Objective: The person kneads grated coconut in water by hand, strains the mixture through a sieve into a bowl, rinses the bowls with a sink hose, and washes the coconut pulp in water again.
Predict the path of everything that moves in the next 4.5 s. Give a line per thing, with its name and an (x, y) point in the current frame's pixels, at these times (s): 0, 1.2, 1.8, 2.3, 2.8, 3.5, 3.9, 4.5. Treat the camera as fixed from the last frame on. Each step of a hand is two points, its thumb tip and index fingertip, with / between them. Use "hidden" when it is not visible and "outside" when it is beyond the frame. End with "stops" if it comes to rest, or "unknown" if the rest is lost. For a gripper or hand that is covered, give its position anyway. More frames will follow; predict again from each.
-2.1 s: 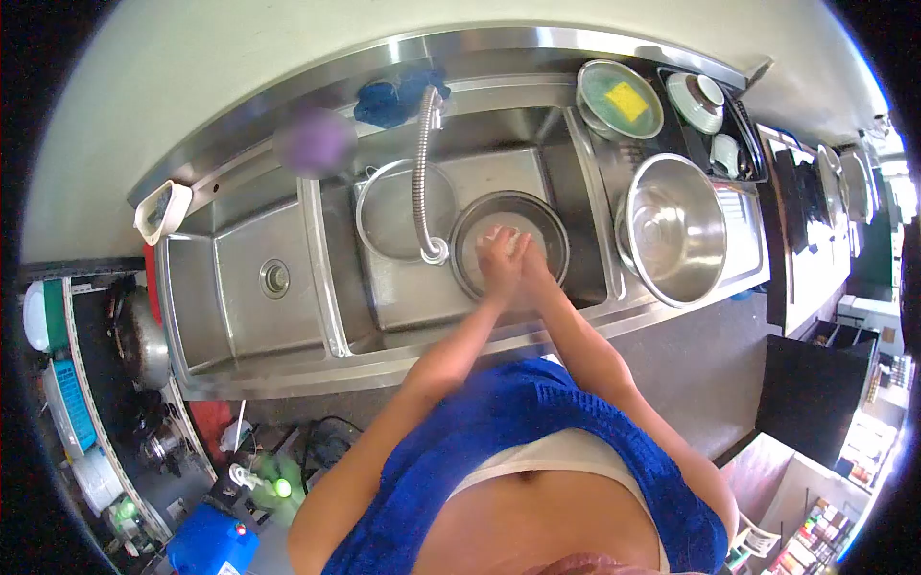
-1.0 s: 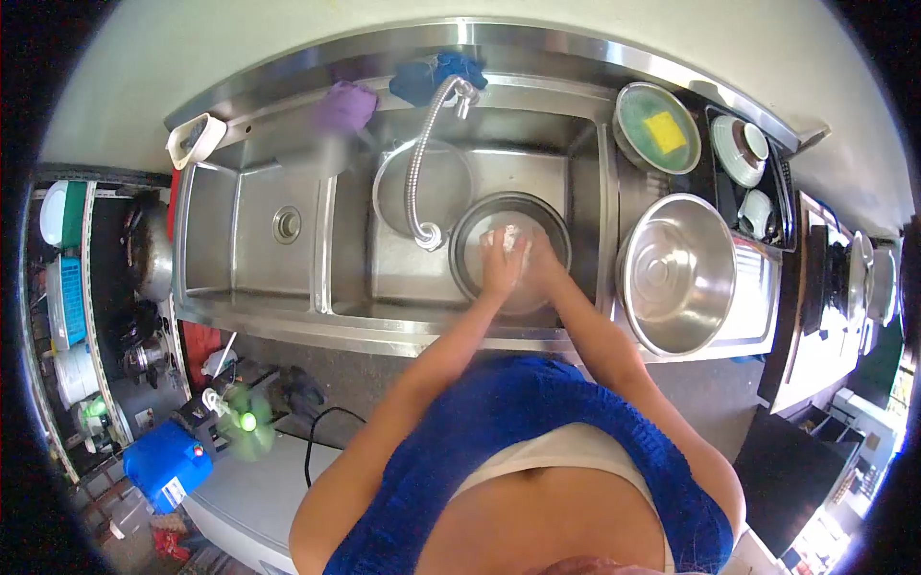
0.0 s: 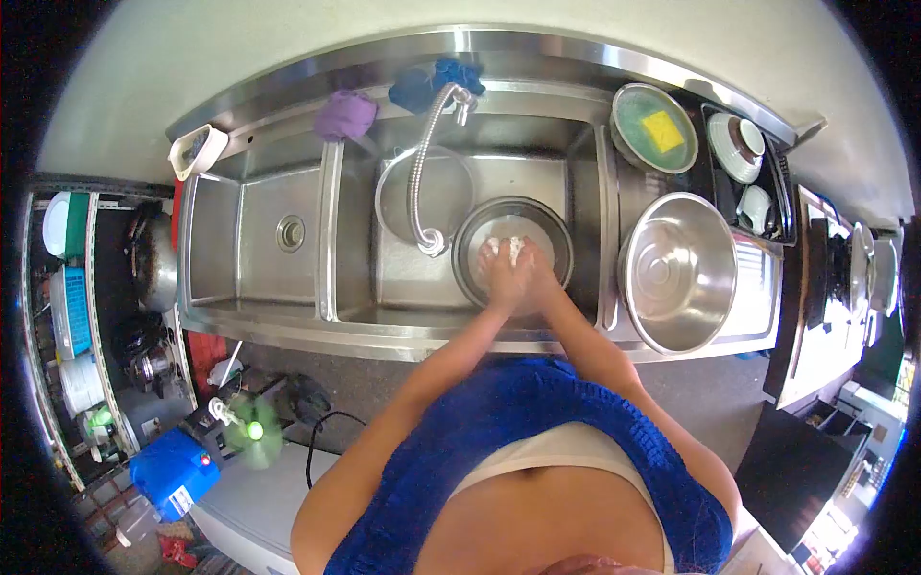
handful of white grated coconut: (509, 250) (523, 253) (517, 256) (686, 240) (659, 278) stops
left hand: (526, 246)/(508, 232) (536, 226)/(530, 241) (525, 236)/(520, 251) (710, 257)/(703, 247) (611, 195)/(608, 207) (497, 233)/(498, 224) (499, 251)/(502, 242) (513, 267)/(510, 257)
right hand: (524, 238)/(504, 241) (501, 261)/(493, 256) (494, 272)/(488, 265) (702, 248)/(691, 234) (686, 258)/(680, 271) (507, 228)/(507, 215) (513, 242)/(518, 240) (512, 254)/(509, 263)

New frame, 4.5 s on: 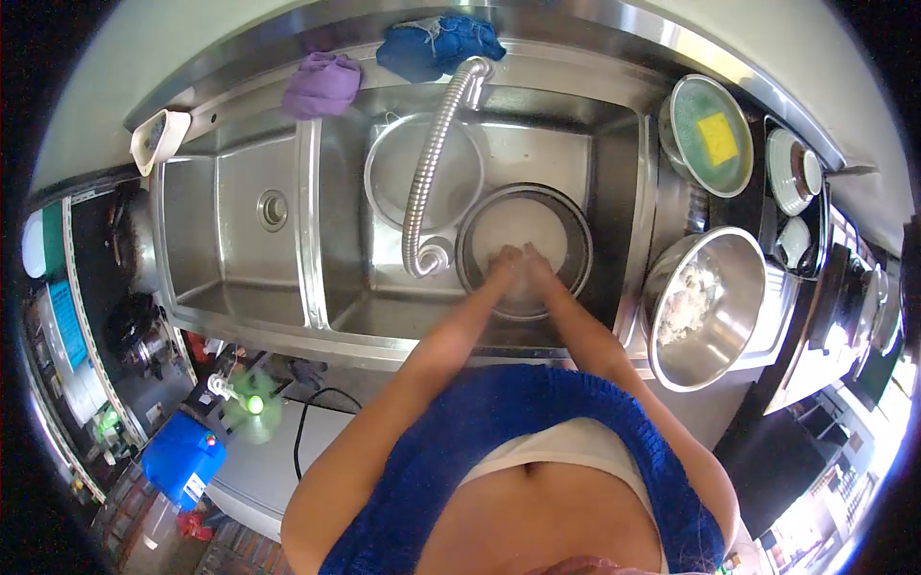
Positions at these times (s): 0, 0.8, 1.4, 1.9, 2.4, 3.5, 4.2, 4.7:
handful of white grated coconut: hidden (532, 264) (541, 256) (535, 264) (525, 258) (534, 263) (677, 322) (705, 324)
left hand: (523, 261)/(520, 246) (556, 280)/(549, 265) (555, 262)/(549, 257) (558, 274)/(560, 258) (515, 238)/(526, 235) (563, 265)/(552, 269) (700, 351)/(701, 332) (713, 266)/(710, 263)
right hand: (523, 242)/(517, 248) (535, 251)/(521, 245) (527, 242)/(511, 241) (533, 296)/(527, 267) (550, 240)/(533, 233) (510, 254)/(501, 249) (692, 317)/(677, 288) (739, 330)/(741, 324)

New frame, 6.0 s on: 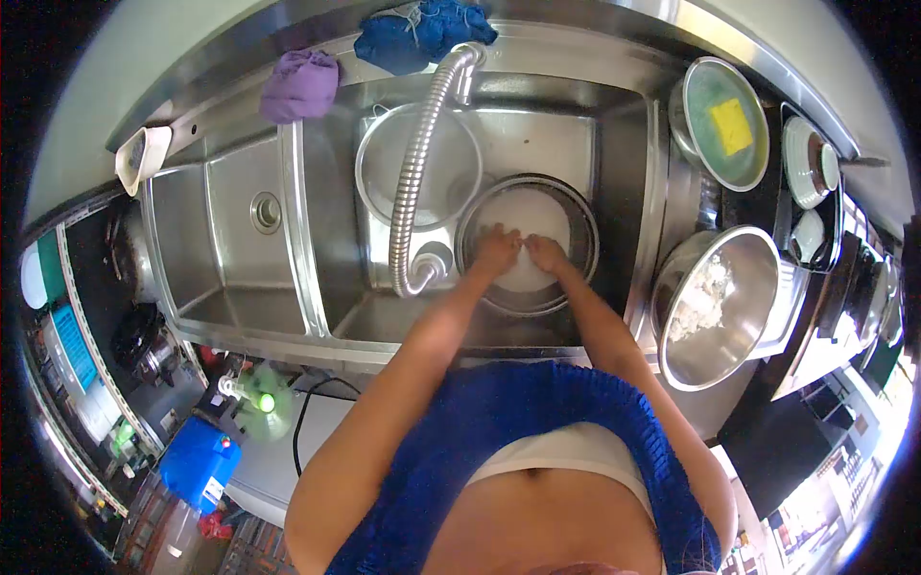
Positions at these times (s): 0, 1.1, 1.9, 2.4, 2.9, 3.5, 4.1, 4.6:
handful of white grated coconut: hidden (538, 262) (527, 247) (526, 265) (748, 366) (713, 362) hidden hidden
left hand: (517, 240)/(514, 227) (550, 258)/(544, 255) (542, 236)/(536, 249) (538, 246)/(530, 253) (766, 377)/(762, 361) (558, 217)/(549, 210) (512, 217)/(513, 201) (511, 245)/(509, 236)
right hand: (525, 238)/(525, 237) (516, 256)/(507, 250) (516, 252)/(508, 253) (502, 294)/(502, 274) (749, 348)/(747, 321) (639, 303)/(629, 293) (530, 214)/(528, 205) (526, 246)/(528, 246)

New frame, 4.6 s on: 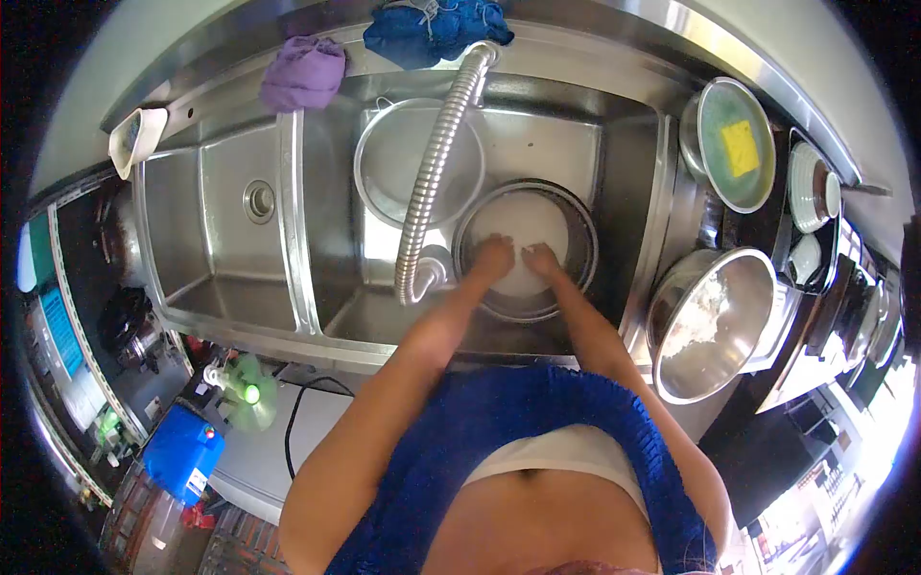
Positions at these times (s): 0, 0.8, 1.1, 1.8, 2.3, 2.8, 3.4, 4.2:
flexible metal faucet hose: (432, 161) (432, 161) (432, 161) (432, 161) (432, 161) (432, 161) (432, 161) (462, 189)
left hand: (509, 249)/(507, 239) (555, 309)/(550, 271) (557, 312)/(543, 266) (543, 327)/(522, 280) (478, 267)/(479, 240) (518, 268)/(521, 265) (524, 297)/(522, 285) (410, 326)/(387, 292)
right hand: (522, 250)/(525, 249) (544, 307)/(541, 292) (573, 408)/(573, 389) (507, 275)/(508, 259) (494, 272)/(503, 264) (744, 416)/(751, 394) (729, 350)/(732, 335) (457, 108)/(454, 85)

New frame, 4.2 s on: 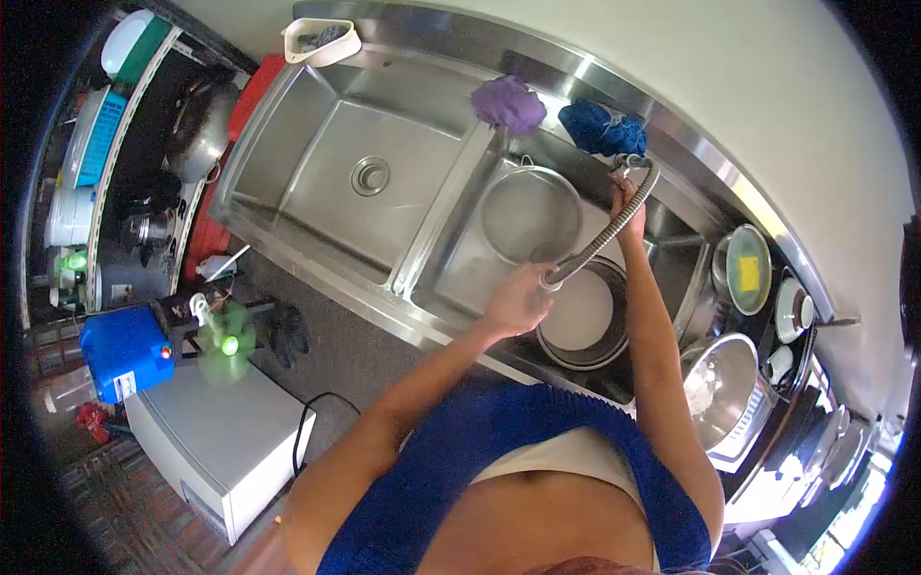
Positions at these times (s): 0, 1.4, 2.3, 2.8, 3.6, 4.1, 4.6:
flexible metal faucet hose: (616, 226) (575, 219) stops
left hand: (552, 295)/(548, 265) (507, 276)/(505, 264) (468, 263)/(477, 267) (482, 284)/(489, 285) (487, 308)/(485, 307) (459, 329)/(457, 316) (316, 332)/(316, 319)
right hand: (614, 185)/(617, 172) (469, 282)/(466, 273) (471, 264)/(472, 248) (466, 265)/(473, 260) (511, 331)/(512, 300) (547, 317)/(559, 280) (357, 297)/(349, 266)

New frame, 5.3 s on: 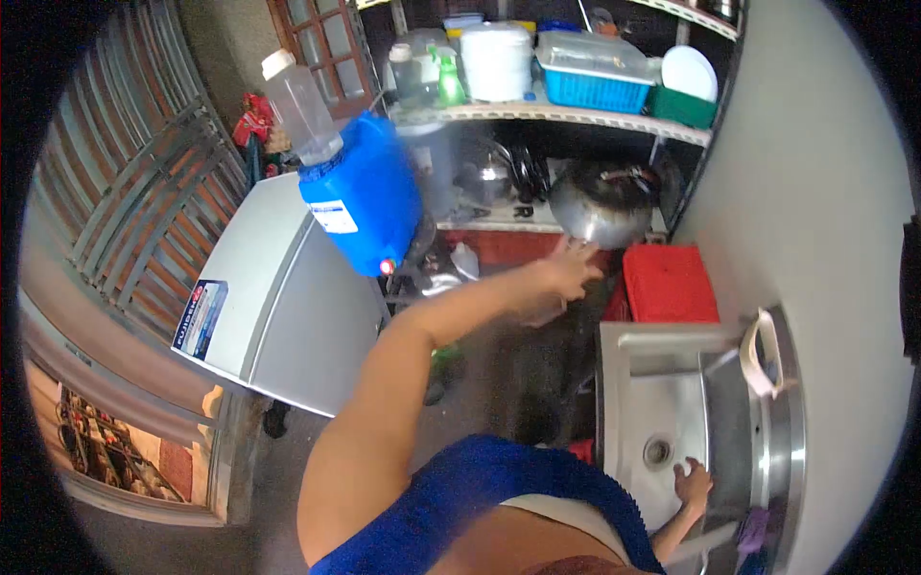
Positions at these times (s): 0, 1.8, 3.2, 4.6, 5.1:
left hand: (582, 292)/(600, 271) outside outside unknown
right hand: (676, 467)/(690, 458) (649, 177)/(651, 175) (620, 69)/(616, 58) unknown

